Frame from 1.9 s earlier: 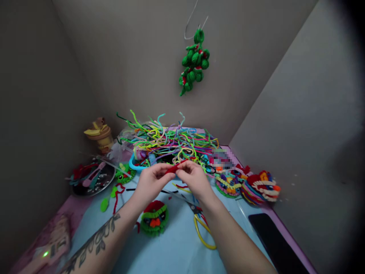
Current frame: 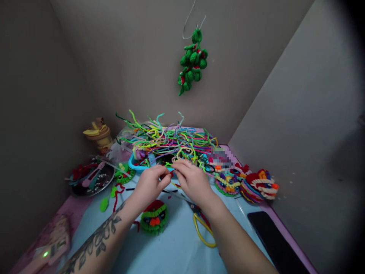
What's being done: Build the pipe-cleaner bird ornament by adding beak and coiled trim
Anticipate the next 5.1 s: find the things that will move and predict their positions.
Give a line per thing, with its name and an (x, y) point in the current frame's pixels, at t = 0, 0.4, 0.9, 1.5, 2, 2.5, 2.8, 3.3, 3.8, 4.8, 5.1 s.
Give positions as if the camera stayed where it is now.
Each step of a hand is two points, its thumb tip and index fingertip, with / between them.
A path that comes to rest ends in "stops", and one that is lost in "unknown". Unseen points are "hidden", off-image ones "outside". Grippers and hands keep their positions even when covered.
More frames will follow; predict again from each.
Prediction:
left hand: (169, 176)/(170, 181) (168, 170)/(168, 175) (168, 168)/(167, 173) (170, 170)/(170, 174) (173, 170)/(171, 174) (171, 171)/(173, 168) (169, 171)/(170, 179) (166, 167)/(167, 171) (169, 166)/(169, 169) (166, 166)/(166, 172) (165, 165)/(165, 171)
right hand: (178, 171)/(169, 168) (178, 168)/(174, 170) (172, 173)/(173, 175) (174, 168)/(173, 170) (175, 168)/(177, 172) (174, 172)/(175, 177) (171, 173)/(172, 176) (168, 175)/(173, 176) (171, 173)/(174, 177) (174, 172)/(176, 175) (174, 173)/(176, 175)

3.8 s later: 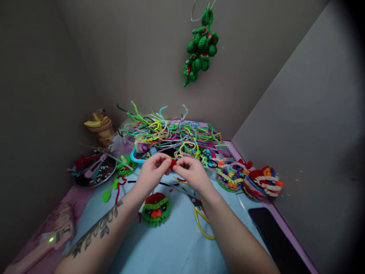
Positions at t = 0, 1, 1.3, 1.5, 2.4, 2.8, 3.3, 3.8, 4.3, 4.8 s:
left hand: (172, 160)/(171, 162) (168, 160)/(168, 166) (167, 159)/(167, 165) (167, 158)/(166, 164) (173, 168)/(175, 169) (172, 165)/(173, 168) (172, 162)/(172, 167) (168, 159)/(169, 164) (166, 158)/(167, 162) (174, 164)/(172, 169)
right hand: (173, 167)/(176, 171) (176, 166)/(178, 169) (176, 167)/(178, 169) (176, 167)/(177, 169) (178, 167)/(175, 171) (181, 166)/(177, 166) (179, 163)/(177, 164) (178, 163)/(172, 163) (171, 167)/(165, 162) (178, 167)/(175, 165)

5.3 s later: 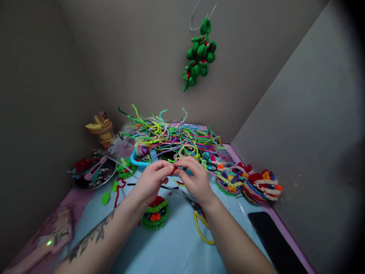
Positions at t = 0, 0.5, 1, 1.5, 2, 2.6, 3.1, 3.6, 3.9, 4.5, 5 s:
red pipe-cleaner piece: (175, 169) (175, 166) (176, 163) (175, 162) (174, 164) (173, 165) (172, 161) (176, 162) stops
left hand: (175, 166)/(173, 170) (174, 164)/(173, 167) (173, 165)/(174, 160) (171, 164)/(172, 164) (170, 163)/(169, 167) (172, 165)/(172, 167) (167, 160)/(167, 165) (171, 161)/(170, 166) (169, 161)/(168, 165) (170, 163)/(169, 163) (170, 165)/(172, 163)
right hand: (176, 169)/(173, 167) (178, 169)/(176, 164) (177, 165)/(177, 166) (175, 165)/(176, 164) (176, 165)/(177, 167) (174, 167)/(176, 170) (178, 163)/(178, 164) (180, 161)/(179, 165) (179, 162)/(179, 160) (179, 163)/(179, 168) (180, 165)/(180, 169)

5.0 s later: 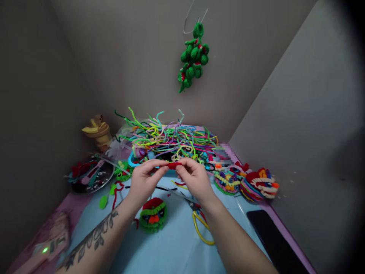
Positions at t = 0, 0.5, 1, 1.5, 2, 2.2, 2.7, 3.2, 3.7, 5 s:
left hand: (167, 167)/(169, 165) (167, 169)/(170, 170) (166, 166)/(168, 167) (167, 166)/(166, 172) (165, 164)/(163, 170) (166, 166)/(165, 172) (168, 163)/(170, 159) (168, 168)/(166, 157) (174, 171)/(171, 162) (169, 164)/(167, 162)
right hand: (177, 166)/(177, 171) (176, 168)/(176, 172) (175, 166)/(176, 171) (173, 167)/(174, 173) (176, 162)/(174, 167) (172, 169)/(174, 174) (174, 165)/(176, 170) (172, 166)/(172, 164) (176, 164)/(174, 165) (174, 169)/(171, 160)

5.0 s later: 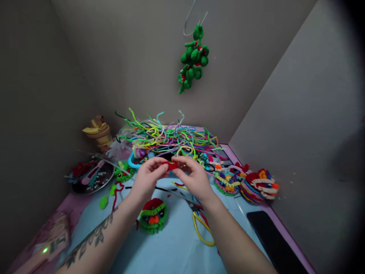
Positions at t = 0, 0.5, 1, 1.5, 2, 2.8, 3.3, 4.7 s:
red pipe-cleaner piece: (171, 166) (172, 169) (171, 172) (170, 169) (173, 173) (172, 171) (171, 172) (168, 173)
left hand: (169, 165)/(167, 163) (171, 167)/(172, 165) (169, 169)/(171, 168) (169, 165)/(169, 165) (176, 172)/(172, 173) (172, 169)/(173, 170) (171, 168)/(171, 173) (170, 166)/(170, 167)
right hand: (174, 170)/(171, 161) (178, 167)/(174, 166) (181, 168)/(176, 168) (174, 170)/(177, 168) (177, 169)/(178, 167) (176, 169)/(178, 169) (175, 169)/(176, 169) (174, 169)/(172, 174)

